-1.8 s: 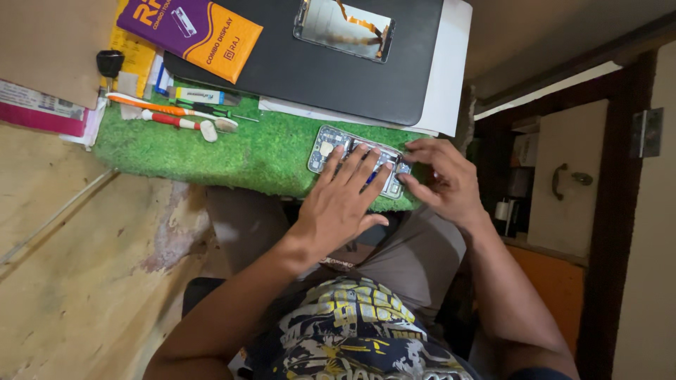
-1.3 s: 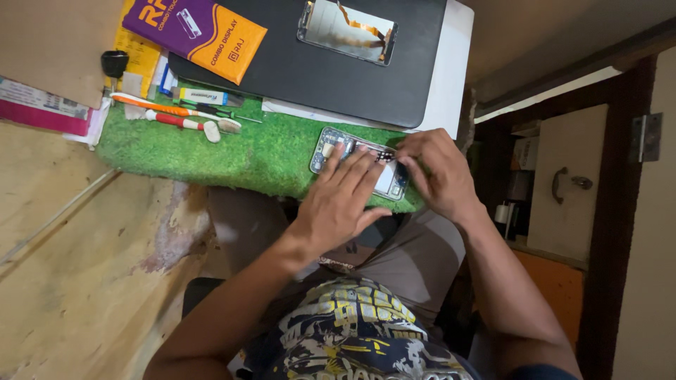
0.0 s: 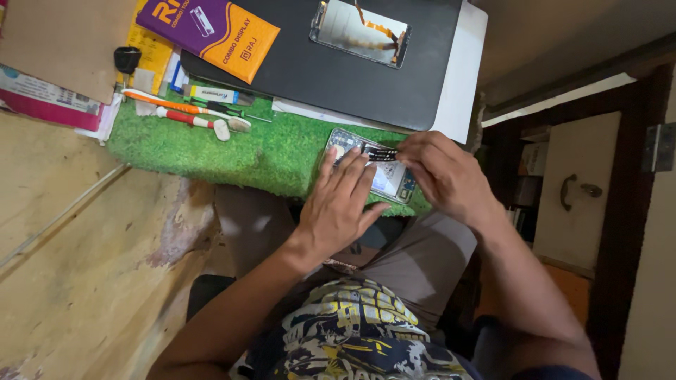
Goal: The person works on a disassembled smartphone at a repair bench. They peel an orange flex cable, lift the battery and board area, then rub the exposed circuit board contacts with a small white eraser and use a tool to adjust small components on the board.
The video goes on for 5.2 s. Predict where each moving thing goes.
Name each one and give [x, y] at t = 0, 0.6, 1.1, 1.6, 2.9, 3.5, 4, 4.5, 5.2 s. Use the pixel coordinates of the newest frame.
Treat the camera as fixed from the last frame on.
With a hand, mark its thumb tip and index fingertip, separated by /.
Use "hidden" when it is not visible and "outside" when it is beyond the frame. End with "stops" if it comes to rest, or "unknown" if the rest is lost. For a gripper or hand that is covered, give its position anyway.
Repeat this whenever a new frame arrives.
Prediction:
orange flex cable: [380, 154] [362, 143] [376, 125] [374, 127] [409, 152] [401, 154] [373, 147] [348, 206] [276, 174]
orange and white toothbrush: [187, 108] [187, 108] [187, 108] [187, 108] [187, 108] [187, 108] [187, 108] [187, 108] [216, 117]
left hand: [386, 206]/[371, 167] [381, 199]/[363, 163] [348, 167]/[338, 131] [345, 145]/[329, 112] [403, 181]/[380, 133] [389, 163]/[362, 125] [367, 162]/[368, 152] [355, 211]/[346, 208] [280, 181]/[270, 175]
right hand: [406, 164]/[403, 152] [380, 152]/[376, 137] [410, 101]/[402, 100] [414, 116]/[405, 112] [410, 198]/[412, 186] [408, 197]/[409, 183] [385, 174]/[386, 162] [255, 145]/[246, 115] [240, 118]/[232, 105]

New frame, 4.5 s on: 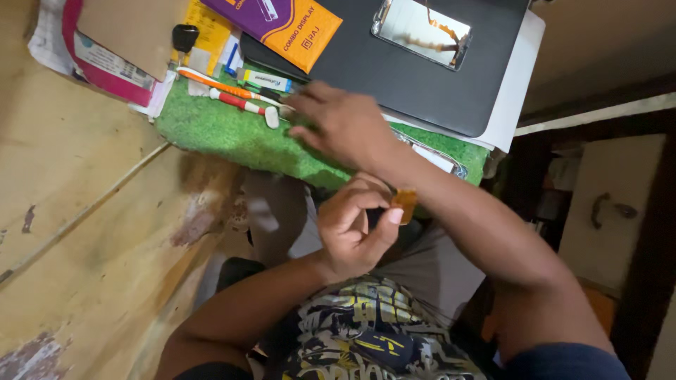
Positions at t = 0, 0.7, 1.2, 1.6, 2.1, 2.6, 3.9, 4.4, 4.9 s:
orange flex cable: [404, 205] [323, 166] [304, 156] [337, 144] [430, 161] [440, 177] [438, 178] [442, 175] [437, 174]
small blade tool with blue handle: hidden hidden hidden [346, 103] [442, 168] [441, 185] [435, 188] [438, 185] [458, 193]
orange and white toothbrush: [232, 91] [262, 103] stops
left hand: [397, 210]/[388, 205] [319, 172]/[309, 166] [299, 164]/[290, 159] [330, 150]/[327, 143] [424, 176]/[423, 165] [427, 194]/[435, 174] [423, 198]/[427, 185] [424, 200]/[429, 184] [423, 192]/[430, 164]
right hand: [293, 134]/[288, 103] [283, 106]/[276, 92] [254, 81]/[258, 82] [375, 113]/[386, 109] [447, 181]/[454, 174] [443, 194]/[450, 195] [437, 201]/[445, 200] [438, 197]/[447, 199] [471, 198]/[475, 187]

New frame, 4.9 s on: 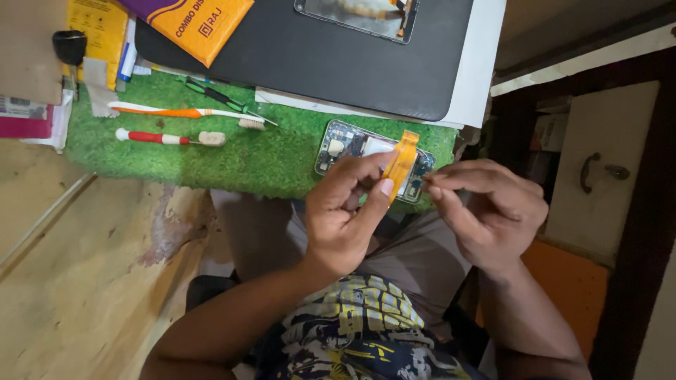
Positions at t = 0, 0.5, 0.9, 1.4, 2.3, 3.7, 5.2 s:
orange flex cable: [400, 165] [391, 171] [389, 98] [387, 110] [389, 130] stops
small blade tool with blue handle: [427, 183] [449, 145] [466, 117] [403, 109] [409, 131] [388, 140] [389, 131]
left hand: [388, 186]/[391, 154] [394, 194]/[392, 185] [379, 121]/[384, 92] [376, 132]/[379, 98] [392, 156]/[384, 135] [384, 157]/[384, 104] [388, 164]/[384, 106]
right hand: [441, 187]/[444, 175] [442, 186]/[446, 180] [468, 121]/[473, 117] [411, 119]/[414, 104] [417, 127]/[424, 121] [396, 164]/[391, 141] [395, 151]/[391, 130]

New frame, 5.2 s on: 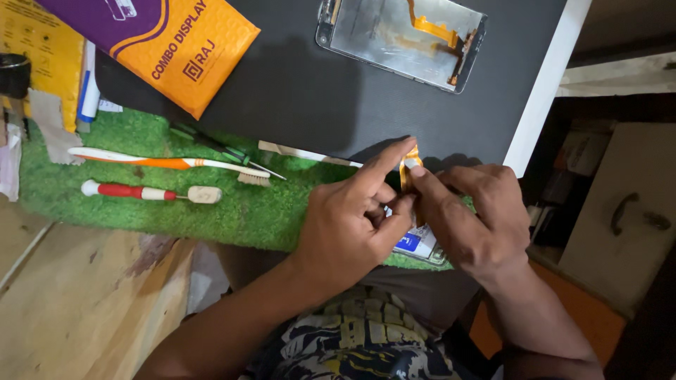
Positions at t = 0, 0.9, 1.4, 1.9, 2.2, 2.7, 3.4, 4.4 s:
orange flex cable: [409, 169] [407, 171] [408, 169] [399, 127] [399, 131] [391, 122] [392, 121] [388, 116]
small blade tool with blue handle: [413, 164] [413, 156] [427, 169] [420, 184] [416, 185] [420, 168] [410, 160] [397, 141]
left hand: [409, 204]/[411, 138] [409, 206]/[411, 137] [404, 187]/[403, 131] [390, 158]/[398, 126] [390, 158]/[396, 127] [366, 176]/[389, 138] [353, 176]/[374, 138] [347, 174]/[361, 113]
right hand: [416, 184]/[417, 167] [421, 183]/[418, 163] [443, 185]/[438, 173] [431, 205]/[430, 192] [428, 199]/[426, 189] [433, 185]/[428, 173] [420, 177]/[415, 160] [412, 156]/[403, 139]

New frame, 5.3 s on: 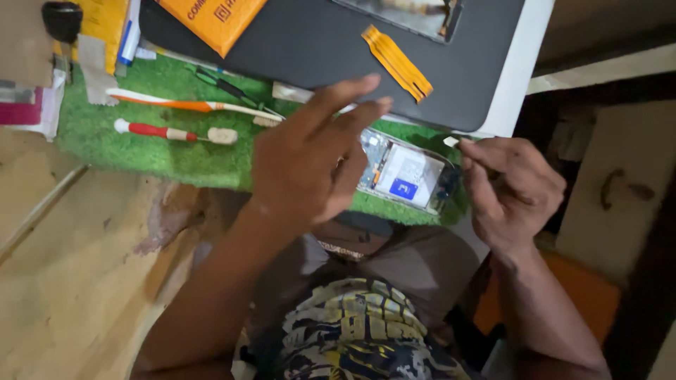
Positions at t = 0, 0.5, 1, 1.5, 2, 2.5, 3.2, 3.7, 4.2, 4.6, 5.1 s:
opened smartphone body: [396, 172] [398, 165] [406, 172] [410, 174] [409, 173] [413, 177] [413, 176] [411, 177] [410, 177] [412, 177] [383, 166]
small blade tool with blue handle: [453, 141] [461, 140] [455, 132] [449, 138] [445, 136] [443, 136] [442, 137] [454, 151] [466, 164] [480, 160] [454, 165]
small blue circuit board: [447, 185] [447, 185] [447, 185] [447, 185] [447, 185] [447, 185] [450, 175] [452, 172] [455, 170] [470, 154] [440, 171]
left hand: [350, 139]/[376, 104] [400, 191]/[393, 123] [413, 139]/[418, 125] [414, 148]/[419, 136] [416, 146]/[419, 138] [432, 140]/[428, 139] [435, 143]/[426, 142] [437, 148]/[429, 142] [434, 151]/[425, 143] [437, 158]/[432, 147] [402, 113]/[400, 107]
right hand: [470, 157]/[471, 145] [473, 148]/[474, 136] [465, 141]/[463, 130] [465, 148]/[460, 140] [436, 163]/[447, 141] [435, 166]/[446, 143] [430, 169]/[447, 145] [432, 168]/[446, 150] [449, 158]/[456, 156] [461, 146]/[473, 151] [435, 159]/[445, 157]

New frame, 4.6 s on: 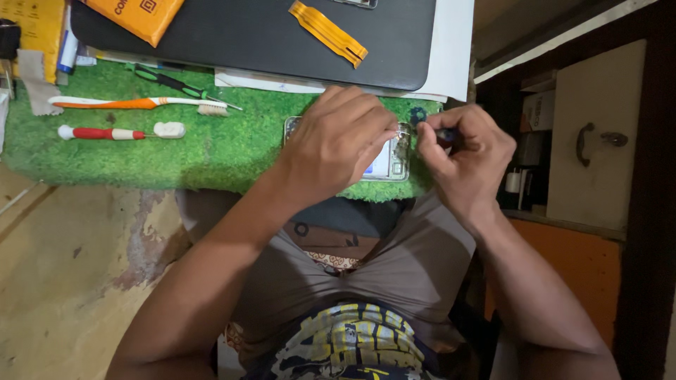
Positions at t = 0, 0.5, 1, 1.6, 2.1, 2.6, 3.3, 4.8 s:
opened smartphone body: [375, 157] [344, 150] [344, 150] [344, 150] [344, 150] [344, 150] [353, 149] [350, 149]
small blade tool with blue handle: [445, 136] [420, 144] hidden hidden hidden hidden hidden [405, 122]
small blue circuit board: [418, 116] [392, 134] [392, 129] [393, 127] [391, 128] [402, 120] [392, 51] [385, 55]
thin antenna wires: hidden [368, 90] [340, 81] [335, 89] [322, 12] [282, 24] stops
left hand: [395, 134]/[388, 124] [349, 92]/[349, 88] [320, 80]/[321, 84] [312, 79]/[314, 88] [304, 27]/[297, 20] [256, 61]/[248, 36] [344, 192]/[338, 117] [345, 192]/[333, 105]
right hand: [424, 125]/[436, 129] [400, 142]/[409, 138] [396, 137]/[409, 132] [396, 137]/[410, 132] [393, 136]/[409, 131] [408, 126]/[416, 129] [409, 53]/[416, 55] [416, 128]/[416, 118]

